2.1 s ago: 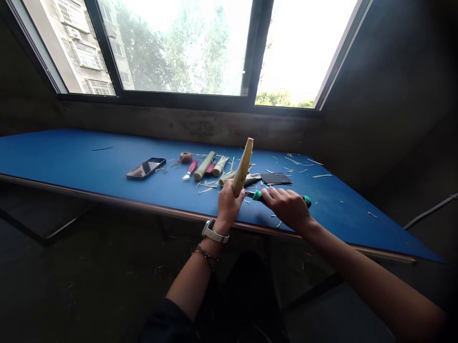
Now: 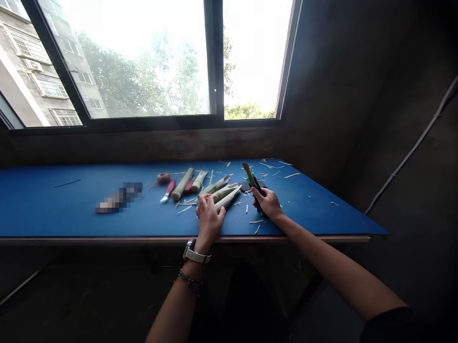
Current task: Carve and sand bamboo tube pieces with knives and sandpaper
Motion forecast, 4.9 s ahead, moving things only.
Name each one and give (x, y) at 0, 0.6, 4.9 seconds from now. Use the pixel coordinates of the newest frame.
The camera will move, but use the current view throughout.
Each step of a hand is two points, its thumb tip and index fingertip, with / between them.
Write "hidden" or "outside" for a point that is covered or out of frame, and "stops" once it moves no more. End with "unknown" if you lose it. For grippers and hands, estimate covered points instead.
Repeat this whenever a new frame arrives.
left hand: (221, 207)/(218, 198) (250, 198)/(243, 195) unknown

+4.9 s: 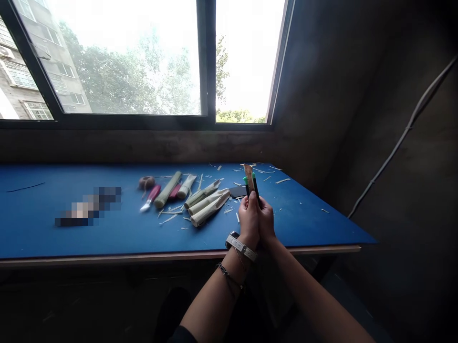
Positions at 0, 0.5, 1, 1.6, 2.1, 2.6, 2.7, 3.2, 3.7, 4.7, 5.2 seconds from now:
carved bamboo tube with slanted end: (210, 209) (210, 209) (210, 209) (210, 209) (210, 209) (211, 207) (213, 205) (211, 205) (195, 194) (191, 196) (181, 192)
green and black utility knife: hidden hidden (245, 187) (275, 168) (277, 190) (280, 201) (279, 199) (271, 200) (270, 185) (226, 175) (239, 174)

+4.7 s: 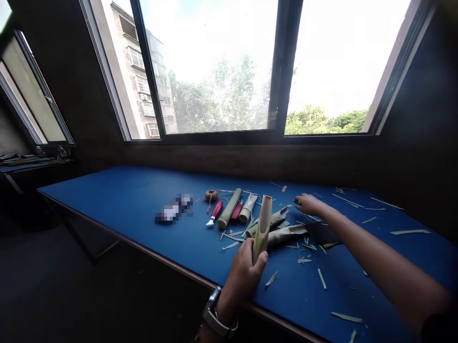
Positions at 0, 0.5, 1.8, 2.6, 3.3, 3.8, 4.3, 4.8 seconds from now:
carved bamboo tube with slanted end: (262, 231) (251, 223) (300, 216) (302, 202) (302, 205) (308, 215) (320, 216) (311, 214)
black sandpaper sheet: (323, 233) (323, 233) (333, 233) (332, 248) (351, 209) (343, 218) (339, 203) (328, 217)
left hand: (266, 252)/(264, 249) (254, 242)/(255, 239) (291, 234)/(284, 228) (298, 220)/(293, 209) (300, 224)/(294, 212) (306, 232)/(301, 222) (313, 239)/(312, 230) (307, 234)/(302, 229)
right hand: (294, 206)/(295, 202) (285, 225)/(278, 220) (341, 246)/(331, 230) (339, 261)/(325, 234) (356, 215)/(345, 211) (353, 212)/(357, 197) (320, 226)/(337, 204) (335, 233)/(321, 209)

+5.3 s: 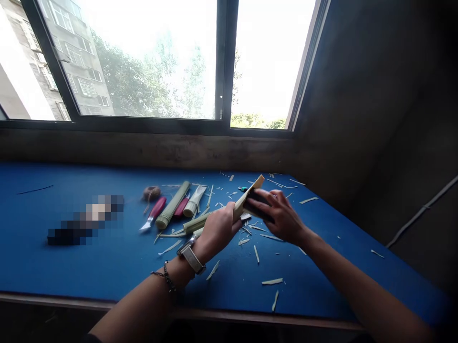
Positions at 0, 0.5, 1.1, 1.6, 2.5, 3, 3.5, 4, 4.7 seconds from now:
black sandpaper sheet: (258, 205) (254, 201) (260, 195) (257, 201) (262, 195) (257, 197) (258, 199) (266, 191) (262, 192)
left hand: (243, 219)/(237, 213) (241, 219)/(236, 216) (239, 221)/(235, 216) (239, 221)/(235, 217) (246, 224)/(243, 222) (242, 219)/(236, 213) (236, 212)/(233, 205) (242, 218)/(238, 207) (240, 220)/(235, 214)

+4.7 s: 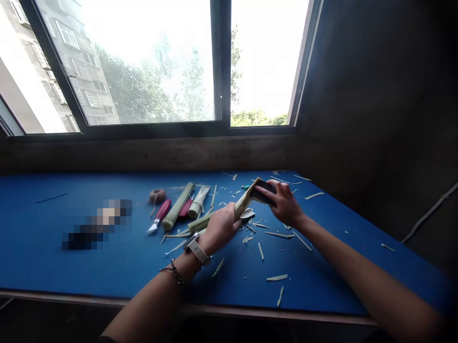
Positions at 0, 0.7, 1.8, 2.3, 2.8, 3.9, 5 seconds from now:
carved bamboo tube with slanted end: (244, 201) (243, 205) (248, 201) (245, 200) (244, 209) (267, 199) (234, 173)
black sandpaper sheet: (263, 191) (263, 192) (287, 182) (261, 195) (252, 200) (290, 190) (282, 189)
left hand: (242, 220)/(237, 214) (243, 222)/(241, 217) (250, 224)/(247, 217) (245, 220)/(242, 217) (248, 225)/(247, 220) (261, 224)/(260, 220) (234, 165)/(228, 160)
right hand: (266, 204)/(252, 189) (260, 208)/(249, 193) (287, 189)/(279, 173) (269, 205)/(251, 191) (264, 205)/(248, 192) (285, 190)/(280, 173) (285, 196)/(278, 182)

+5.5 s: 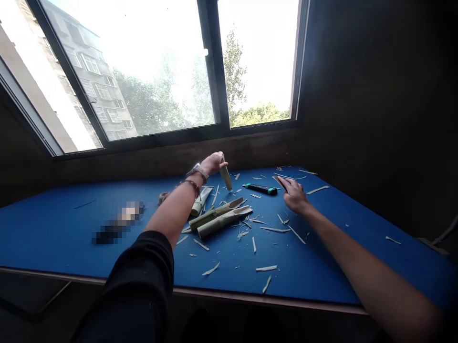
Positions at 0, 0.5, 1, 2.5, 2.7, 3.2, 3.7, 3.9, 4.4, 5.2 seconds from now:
carved bamboo tube with slanted end: (225, 175) (219, 175) (243, 173) (240, 181) (241, 200) (238, 198) (242, 203) (238, 201) (228, 184) (248, 189)
black sandpaper sheet: (281, 182) (276, 185) (275, 178) (277, 174) (259, 189) (253, 217) stops
left hand: (226, 165)/(224, 162) (215, 173)/(214, 173) (215, 184)/(223, 180) (212, 188)/(216, 181) (203, 182)/(209, 182) (203, 182)/(208, 186) (203, 182)/(207, 186) (202, 183)/(205, 185) (194, 183)/(198, 183) (229, 200)/(235, 194)
right hand: (284, 190)/(277, 176) (280, 192)/(272, 179) (283, 186)/(276, 172) (288, 181)/(271, 170) (275, 193)/(260, 183) (268, 214)/(255, 208) (263, 217)/(254, 209) (266, 213)/(255, 210) (261, 206)/(258, 202) (249, 198)/(245, 191)

